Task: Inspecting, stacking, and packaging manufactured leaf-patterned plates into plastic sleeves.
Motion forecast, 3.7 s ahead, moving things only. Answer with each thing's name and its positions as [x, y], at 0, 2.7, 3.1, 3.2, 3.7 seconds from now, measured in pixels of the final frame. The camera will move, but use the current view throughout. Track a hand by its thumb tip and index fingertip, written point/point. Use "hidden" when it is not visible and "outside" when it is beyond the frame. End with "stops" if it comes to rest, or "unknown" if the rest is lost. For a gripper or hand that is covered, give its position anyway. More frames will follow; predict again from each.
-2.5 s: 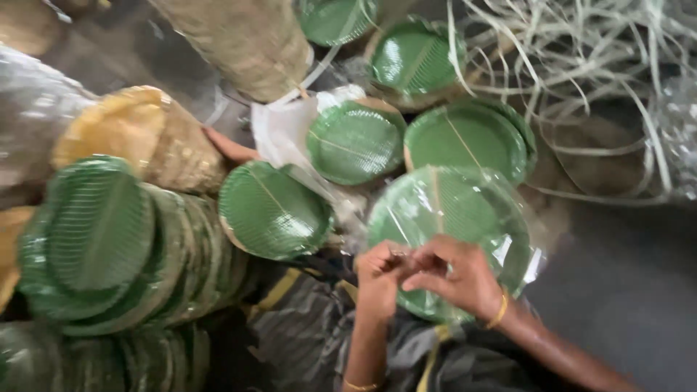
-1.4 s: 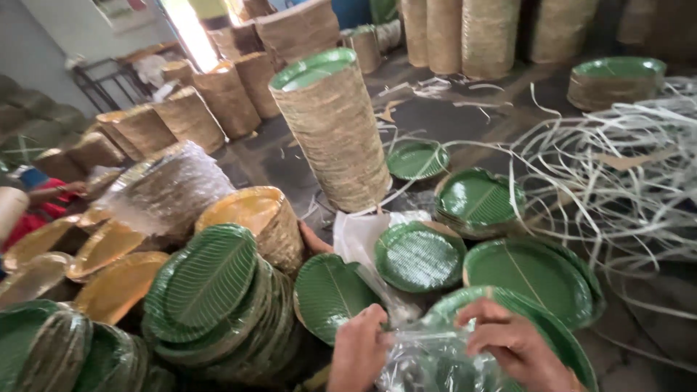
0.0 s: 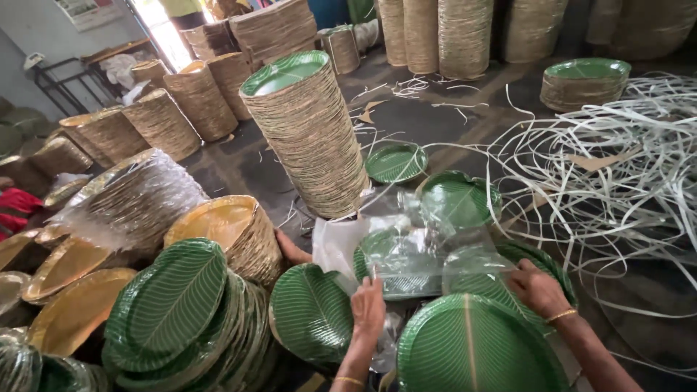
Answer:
stack of green leaf-patterned plates: [477, 351] [657, 233] [562, 262] [495, 284] [412, 343]
clear plastic sleeve: [436, 256] [576, 229] [524, 270] [479, 294] [426, 370]
right hand: [509, 282]/[511, 279] outside [656, 257]/[660, 231] [560, 260]/[561, 242] [399, 289]/[387, 274]

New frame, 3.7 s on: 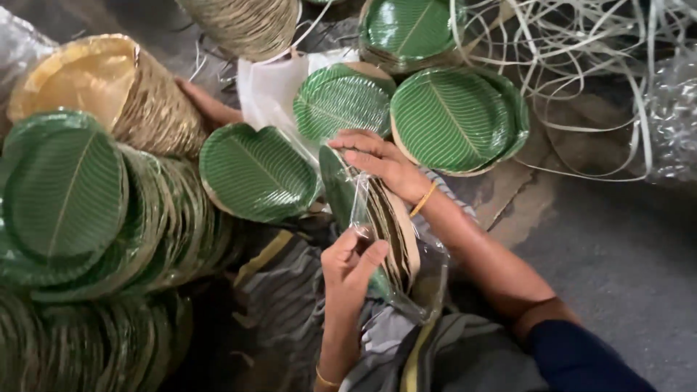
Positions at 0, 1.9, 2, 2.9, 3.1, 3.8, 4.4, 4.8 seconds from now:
small bunch of green leaf plates: [344, 106] [344, 106] [344, 106] [344, 106] [344, 106] [335, 100] [255, 88] [336, 171]

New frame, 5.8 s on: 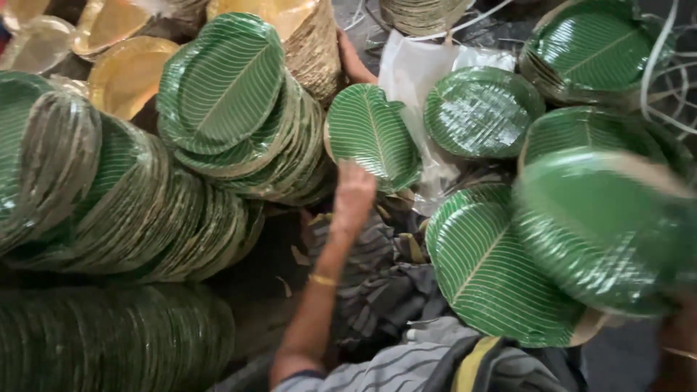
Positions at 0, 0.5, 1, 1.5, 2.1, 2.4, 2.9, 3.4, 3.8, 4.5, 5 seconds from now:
small bunch of green leaf plates: [538, 228] [532, 234] [551, 227] [535, 233] [530, 214] [514, 209] [523, 207] [501, 218] [461, 220] [401, 203] [401, 206]
notched green leaf plates: [372, 136] [419, 141] [567, 221] [550, 227] [546, 210] [528, 206] [535, 204] [512, 215] [476, 218] [414, 202] [416, 205]
green leaf plate with brown underside: [482, 112] [482, 112] [482, 112] [482, 112] [482, 112] [482, 112] [482, 112] [482, 112] [482, 112] [480, 116] [611, 131]
left hand: [369, 189]/[370, 176] [390, 166]/[391, 164] [530, 303]/[529, 294] [563, 268]/[557, 213] [558, 271]/[568, 212] [556, 263]/[558, 210] [529, 226]/[506, 182] [424, 198]/[423, 196] [405, 186]/[396, 174] [479, 168]/[487, 165] [540, 146]/[544, 146]

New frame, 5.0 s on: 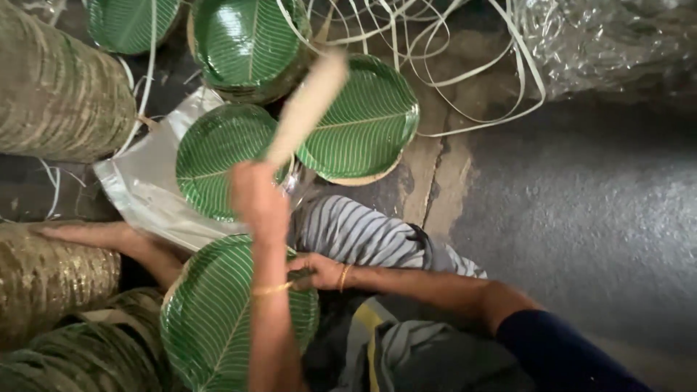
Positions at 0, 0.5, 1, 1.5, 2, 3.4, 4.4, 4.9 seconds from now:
small bunch of green leaf plates: [237, 316] [236, 323] [236, 314] [237, 313] [232, 323] [268, 253] hidden hidden
notched green leaf plates: [237, 314] [237, 321] [236, 312] [238, 311] [232, 320] [266, 253] hidden hidden
green leaf plate with brown underside: [305, 112] [209, 201] [344, 115] [354, 103] [289, 106] hidden hidden hidden
left hand: [268, 177]/[270, 175] [230, 235]/[231, 237] [387, 179]/[380, 173] [371, 159]/[368, 165] [275, 143]/[271, 160] outside outside outside
right hand: [294, 290]/[280, 279] [289, 295]/[272, 279] [292, 300]/[272, 282] [291, 300]/[272, 281] [287, 291]/[273, 279] [311, 241]/[291, 231] unknown

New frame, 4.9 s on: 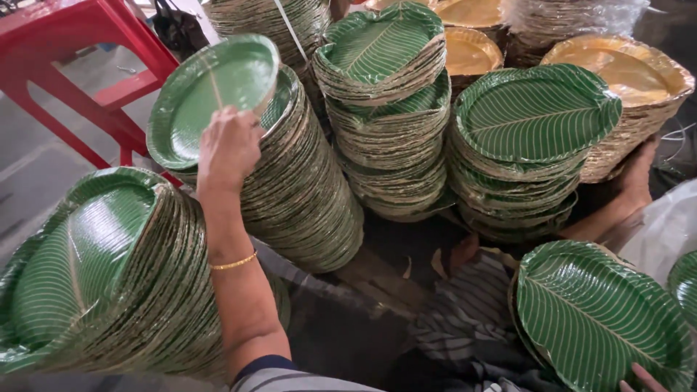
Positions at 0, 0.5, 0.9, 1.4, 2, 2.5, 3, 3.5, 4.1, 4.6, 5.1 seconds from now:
small bunch of green leaf plates: hidden [617, 325] [608, 345] [653, 362] outside outside outside outside outside outside outside
notched green leaf plates: hidden [617, 323] [611, 343] [652, 357] outside outside outside outside outside outside outside
bunch of round green plates: [213, 102] [218, 106] [473, 172] [651, 378] [665, 356] [665, 368] outside outside outside [668, 388] [664, 389]
single round green plate: hidden hidden hidden hidden hidden outside [586, 349] [497, 341] stops
left hand: [251, 128]/[251, 120] [231, 118]/[226, 111] [484, 324]/[486, 319] outside outside [616, 390]/[632, 379] unknown

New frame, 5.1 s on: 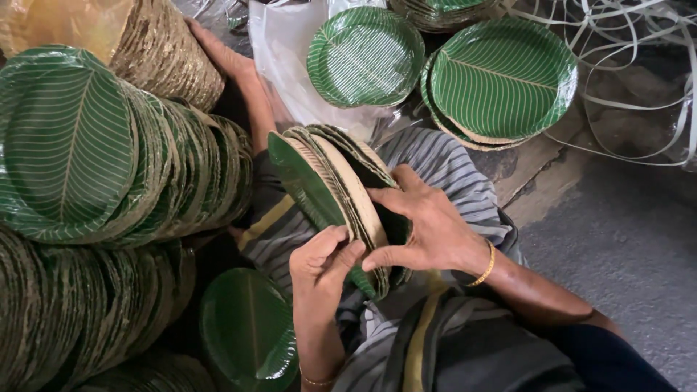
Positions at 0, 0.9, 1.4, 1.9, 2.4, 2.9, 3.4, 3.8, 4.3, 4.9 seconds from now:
small bunch of green leaf plates: [376, 180] [379, 178] [385, 183] [405, 197] hidden hidden hidden hidden hidden hidden
bunch of round green plates: [329, 210] [331, 208] [282, 229] [342, 196] [458, 171] [455, 174] [464, 175] [451, 167] [456, 181] [459, 183]
glossy green leaf plate: [366, 57] [366, 57] [366, 57] [366, 57] [366, 57] [366, 57] [366, 57] [366, 57] [366, 57] outside
left hand: [359, 246]/[360, 234] [364, 245]/[363, 235] [278, 272]/[256, 247] [363, 244]/[323, 203] [383, 213]/[404, 190] [402, 176]/[394, 162] [399, 157]/[394, 151] [400, 163]/[394, 160] [375, 114]/[378, 125] [386, 55]/[393, 46]
right hand: [368, 273]/[365, 193] [375, 274]/[370, 194] [385, 238]/[378, 196] [433, 205]/[423, 158] [561, 136]/[529, 120] [514, 176]/[514, 148] [410, 201]/[429, 148] [422, 202]/[426, 145] [405, 221]/[402, 168] [405, 221]/[405, 166]

